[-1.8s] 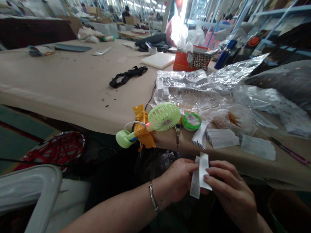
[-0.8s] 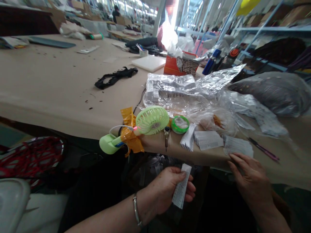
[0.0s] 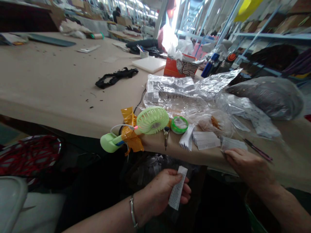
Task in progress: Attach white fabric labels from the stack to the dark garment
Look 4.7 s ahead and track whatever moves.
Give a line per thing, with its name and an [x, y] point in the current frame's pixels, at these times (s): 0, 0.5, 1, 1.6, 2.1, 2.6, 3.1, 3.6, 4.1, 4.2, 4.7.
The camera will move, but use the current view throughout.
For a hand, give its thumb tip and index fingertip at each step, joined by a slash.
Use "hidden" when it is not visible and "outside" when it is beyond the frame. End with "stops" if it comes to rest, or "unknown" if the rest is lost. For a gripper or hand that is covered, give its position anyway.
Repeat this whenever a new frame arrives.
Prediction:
white fabric label set: [177, 188] [173, 185] [172, 183] [174, 189] [175, 201] [169, 193] [165, 188] [165, 162] [166, 157] stops
left hand: [183, 174]/[185, 180] [182, 175]/[180, 177] [181, 173]/[180, 178] [182, 176]/[184, 182] [185, 188]/[186, 197] [180, 180]/[182, 188] [174, 174]/[177, 180] [164, 164]/[168, 167] [162, 154]/[165, 162] stops

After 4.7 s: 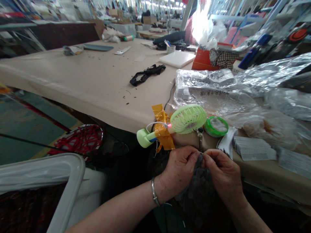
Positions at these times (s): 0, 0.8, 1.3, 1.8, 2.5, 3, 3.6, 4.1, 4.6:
white fabric label set: [200, 158] [183, 157] hidden hidden hidden hidden hidden hidden hidden
white fabric label set: hidden hidden [230, 143] [227, 180] [220, 188] [223, 189] [225, 191] [219, 194] [219, 195]
left hand: [197, 154]/[201, 164] [186, 168]/[191, 170] [199, 180]/[203, 184] [230, 169]/[232, 174] [225, 174]/[233, 181] [235, 181]/[235, 186] [235, 180]/[233, 185] [225, 179]/[230, 189] [232, 180]/[232, 189]
right hand: [204, 155]/[204, 159] [227, 135]/[227, 126] [231, 161]/[231, 152] [241, 197]/[231, 193] [258, 173]/[253, 168] [232, 203]/[221, 202] [236, 207]/[229, 199] [285, 181]/[288, 167] [249, 199]/[243, 198]

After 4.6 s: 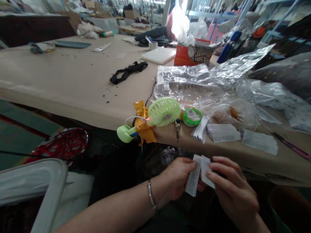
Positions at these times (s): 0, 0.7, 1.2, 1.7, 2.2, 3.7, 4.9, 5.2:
white fabric label set: [193, 176] [189, 173] [189, 178] [190, 189] [184, 186] [178, 148] [166, 154] hidden
left hand: [203, 162]/[205, 170] [199, 161]/[198, 167] [197, 165]/[202, 173] [201, 179]/[200, 190] [195, 176]/[195, 185] [175, 146]/[179, 154] [172, 155]/[176, 153] [178, 159]/[182, 161]
right hand: [215, 175]/[209, 174] [195, 181]/[187, 181] [203, 176]/[202, 162] [198, 184]/[190, 171] [193, 177]/[188, 164] [179, 147]/[180, 151] [203, 148]/[204, 139] [208, 148]/[204, 142]

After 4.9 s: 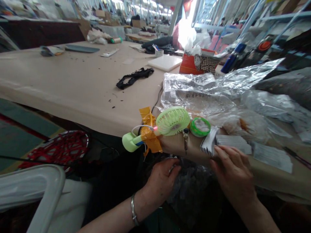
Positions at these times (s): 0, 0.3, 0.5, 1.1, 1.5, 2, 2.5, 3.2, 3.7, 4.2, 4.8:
white fabric label set: hidden [213, 145] [217, 156] [205, 186] [209, 193] [211, 191] [203, 193] [202, 191] [200, 207] [198, 191] [200, 201]
white fabric label: hidden hidden hidden [227, 154] [216, 179] hidden hidden hidden hidden hidden hidden
left hand: [178, 167]/[183, 164] [185, 173]/[190, 175] [206, 175]/[210, 181] [211, 175]/[215, 178] [219, 177]/[224, 183] [222, 181]/[221, 186] [212, 179]/[215, 187] [212, 178]/[213, 184] [214, 190]/[217, 192] [205, 178]/[206, 185] [210, 190]/[215, 201]
right hand: [213, 161]/[214, 151] [217, 161]/[213, 154] [224, 171]/[220, 169] [232, 163]/[229, 156] [227, 191]/[220, 190] [219, 205]/[211, 203] [259, 173]/[260, 161] [208, 198]/[200, 198] [216, 193]/[208, 193] [205, 199]/[196, 199] [214, 198]/[204, 176]

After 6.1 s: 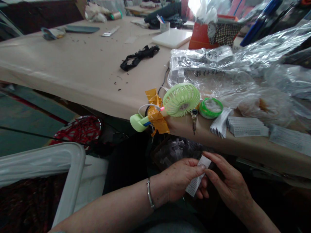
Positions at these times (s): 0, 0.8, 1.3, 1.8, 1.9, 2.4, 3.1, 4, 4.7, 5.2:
white fabric label set: [198, 177] [192, 147] [193, 140] [193, 139] [193, 138] [180, 141] hidden hidden hidden hidden
white fabric label set: hidden hidden hidden hidden hidden hidden [214, 159] [209, 167] [207, 168] [203, 168]
left hand: [212, 168]/[210, 176] [192, 151]/[195, 157] [190, 137]/[194, 146] [190, 135]/[193, 145] [190, 135]/[192, 145] [183, 144]/[187, 140] [218, 147]/[220, 153] [219, 157]/[220, 159] [218, 156]/[217, 160] [208, 154]/[211, 160]
right hand: [208, 169]/[205, 154] [195, 145]/[196, 149] [196, 138]/[196, 143] [196, 136]/[196, 140] [197, 135]/[196, 140] [224, 145]/[225, 138] [224, 173]/[217, 170] [233, 164]/[226, 162] [215, 180]/[206, 181] [265, 155]/[287, 139]

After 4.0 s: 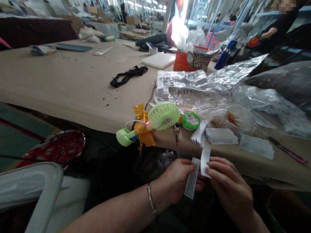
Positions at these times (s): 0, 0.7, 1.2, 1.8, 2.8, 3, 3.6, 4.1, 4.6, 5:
white fabric label set: [192, 178] [190, 179] [187, 180] [190, 183] [186, 192] [189, 199] [183, 189] [180, 188] [177, 180] [175, 159]
left hand: [200, 166]/[201, 169] [199, 166]/[198, 170] [191, 165]/[195, 170] [194, 169]/[199, 174] [197, 176]/[200, 185] [202, 188]/[202, 200] [196, 176]/[195, 185] [192, 176]/[192, 182] [185, 168]/[186, 178] [178, 161]/[180, 172]
right hand: [211, 173]/[205, 171] [197, 191]/[189, 193] [237, 162]/[250, 147] [236, 171]/[233, 168] [198, 184]/[195, 168] [199, 197]/[189, 179] [192, 182]/[188, 166] [188, 180]/[184, 165] [183, 165]/[184, 166] [177, 158]/[178, 162]

